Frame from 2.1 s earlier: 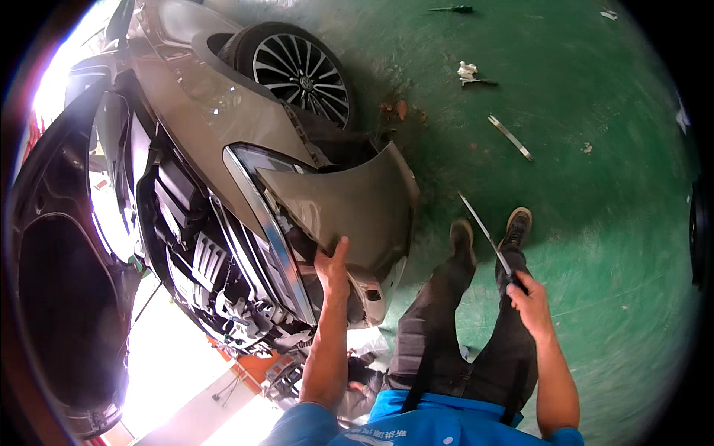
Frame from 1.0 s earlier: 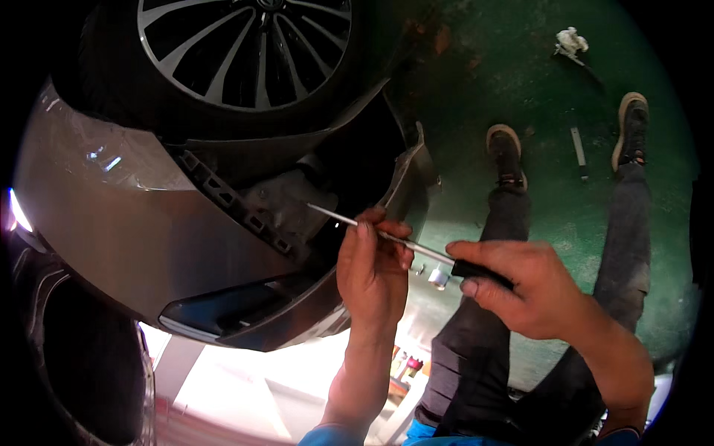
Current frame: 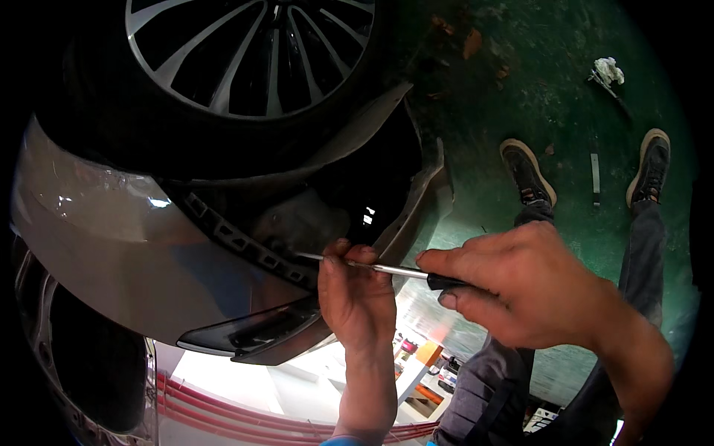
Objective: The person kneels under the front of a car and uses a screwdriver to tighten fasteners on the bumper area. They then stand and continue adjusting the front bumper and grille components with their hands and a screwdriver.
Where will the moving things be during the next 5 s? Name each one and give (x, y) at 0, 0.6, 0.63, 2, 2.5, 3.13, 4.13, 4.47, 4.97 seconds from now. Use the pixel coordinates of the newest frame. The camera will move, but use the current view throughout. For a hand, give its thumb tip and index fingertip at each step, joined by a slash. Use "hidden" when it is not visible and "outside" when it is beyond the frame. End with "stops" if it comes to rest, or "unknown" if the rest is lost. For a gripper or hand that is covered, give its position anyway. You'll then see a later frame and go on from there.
long screwdriver with black handle: (396, 271) (399, 275) (398, 273) (388, 281) (366, 272) (396, 274) (395, 283) (407, 267) (423, 244)
left hand: (321, 265)/(339, 243) (312, 263)/(331, 247) (312, 262)/(331, 246) (323, 271)/(349, 253) (346, 290)/(384, 245) (361, 281)/(388, 213) (413, 339)/(407, 239) (301, 244)/(296, 221) (294, 251)/(288, 236)
right hand: (461, 303)/(436, 265) (438, 287)/(428, 275) (432, 285)/(425, 275) (446, 339)/(426, 268) (454, 344)/(408, 259) (478, 359)/(487, 277) (470, 335)/(488, 263) (478, 309)/(494, 251) (527, 261)/(551, 211)

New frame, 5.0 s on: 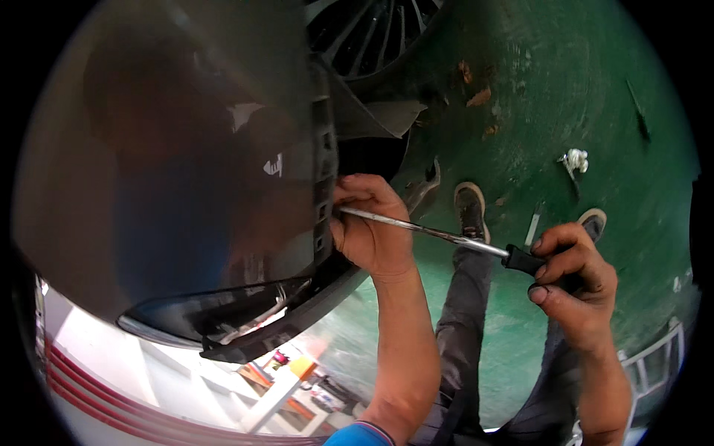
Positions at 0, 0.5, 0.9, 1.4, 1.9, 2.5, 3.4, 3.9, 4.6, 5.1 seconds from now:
long screwdriver with black handle: (463, 241) (599, 240) outside outside hidden hidden (83, 233) (83, 234) (81, 243) (77, 250)
left hand: (313, 217)/(309, 198) (449, 280)/(462, 258) (428, 386)/(447, 382) (303, 346)/(313, 345) (252, 313)/(266, 311) (260, 307)/(278, 294) (269, 312)/(286, 301) (270, 311)/(286, 301) (266, 308)/(278, 301) (282, 344)/(299, 339)
right hand: (561, 258)/(568, 233) (648, 334)/(658, 306) unknown

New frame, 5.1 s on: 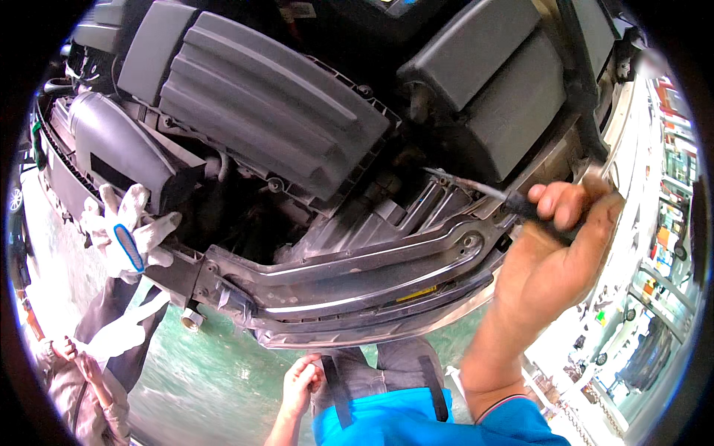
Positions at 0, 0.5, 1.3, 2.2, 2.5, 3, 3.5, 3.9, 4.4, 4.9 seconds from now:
long screwdriver with black handle: (500, 195) (486, 201) (503, 197) (516, 181) (505, 193) (508, 192) (498, 188) (481, 197) (486, 184) (487, 172)
small black plastic bracket: (234, 300) (234, 300) (234, 300) (234, 300) (234, 300) (234, 300) (234, 300) (234, 300) (232, 298) (119, 345)
left hand: (310, 365)/(316, 357) (350, 371)/(353, 356) (505, 205)/(497, 199) (500, 184)/(497, 179) (497, 193)/(495, 188) (495, 190)/(489, 188) (480, 180)/(475, 181) (478, 204)/(459, 174) (257, 312)/(246, 309) (130, 351)/(126, 347)
right hand: (612, 212)/(582, 179) (583, 224)/(571, 180) (536, 229)/(527, 206) (541, 198)/(528, 174) (522, 229)/(509, 181) (530, 232)/(510, 189) (532, 231)/(527, 204) (527, 232)/(509, 184) (521, 184)/(515, 149) (521, 161)/(515, 159)

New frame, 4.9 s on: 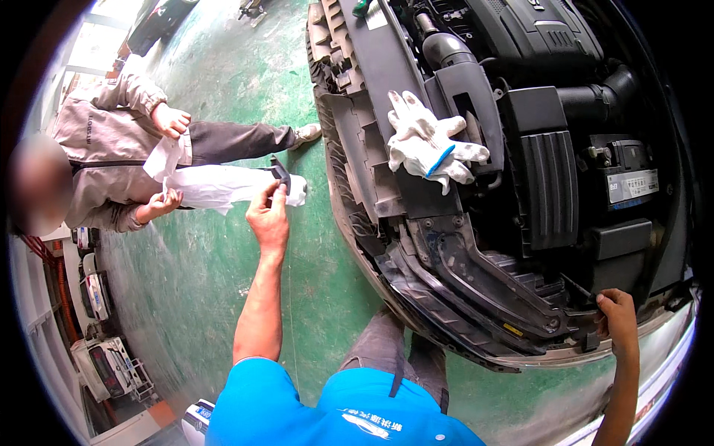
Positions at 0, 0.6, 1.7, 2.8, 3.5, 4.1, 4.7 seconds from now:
small black plastic bracket: (281, 175) (281, 177) (278, 183) hidden hidden (274, 296) (274, 296)
left hand: (283, 188)/(280, 182) (285, 193)/(280, 185) (282, 197)/(278, 191) (243, 35)/(229, 23) (461, 306)/(463, 300) (488, 321)/(488, 316) (566, 299)/(560, 315)
right hand: (602, 296)/(599, 297) (610, 291)/(604, 295) (599, 309)/(603, 295) (597, 290)/(604, 295) (598, 284)/(589, 284) (591, 286)/(586, 283) (602, 297)/(606, 285)

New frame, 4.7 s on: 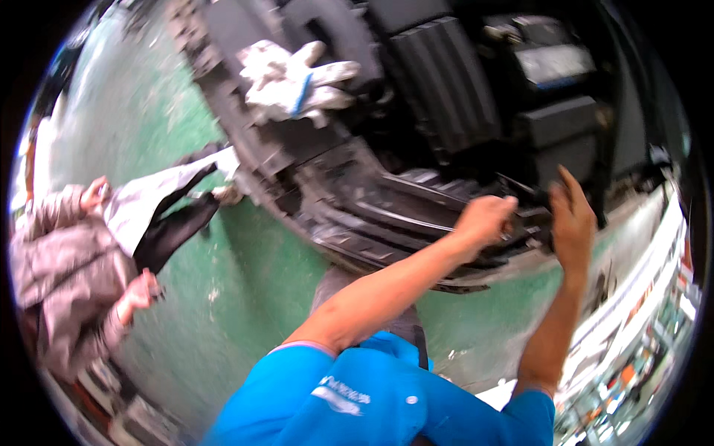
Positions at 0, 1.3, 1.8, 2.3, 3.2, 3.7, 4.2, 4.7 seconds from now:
long screwdriver with black handle: (527, 191) (541, 203) (532, 202) (531, 200) (532, 198) (535, 191) (537, 194) (540, 199)
left hand: (512, 200)/(511, 219) (531, 182)/(540, 202) (527, 185)/(536, 201) (529, 184)/(538, 201) (520, 176)/(533, 202) (488, 174)/(487, 174) (479, 162)/(478, 157) (479, 165)/(476, 160)
right hand: (554, 189)/(555, 175) (552, 228)/(551, 209) (542, 219)/(543, 198) (546, 226)/(545, 198) (549, 223)/(548, 197) (542, 213)/(549, 203) (541, 211)/(552, 193) (539, 213)/(545, 198)

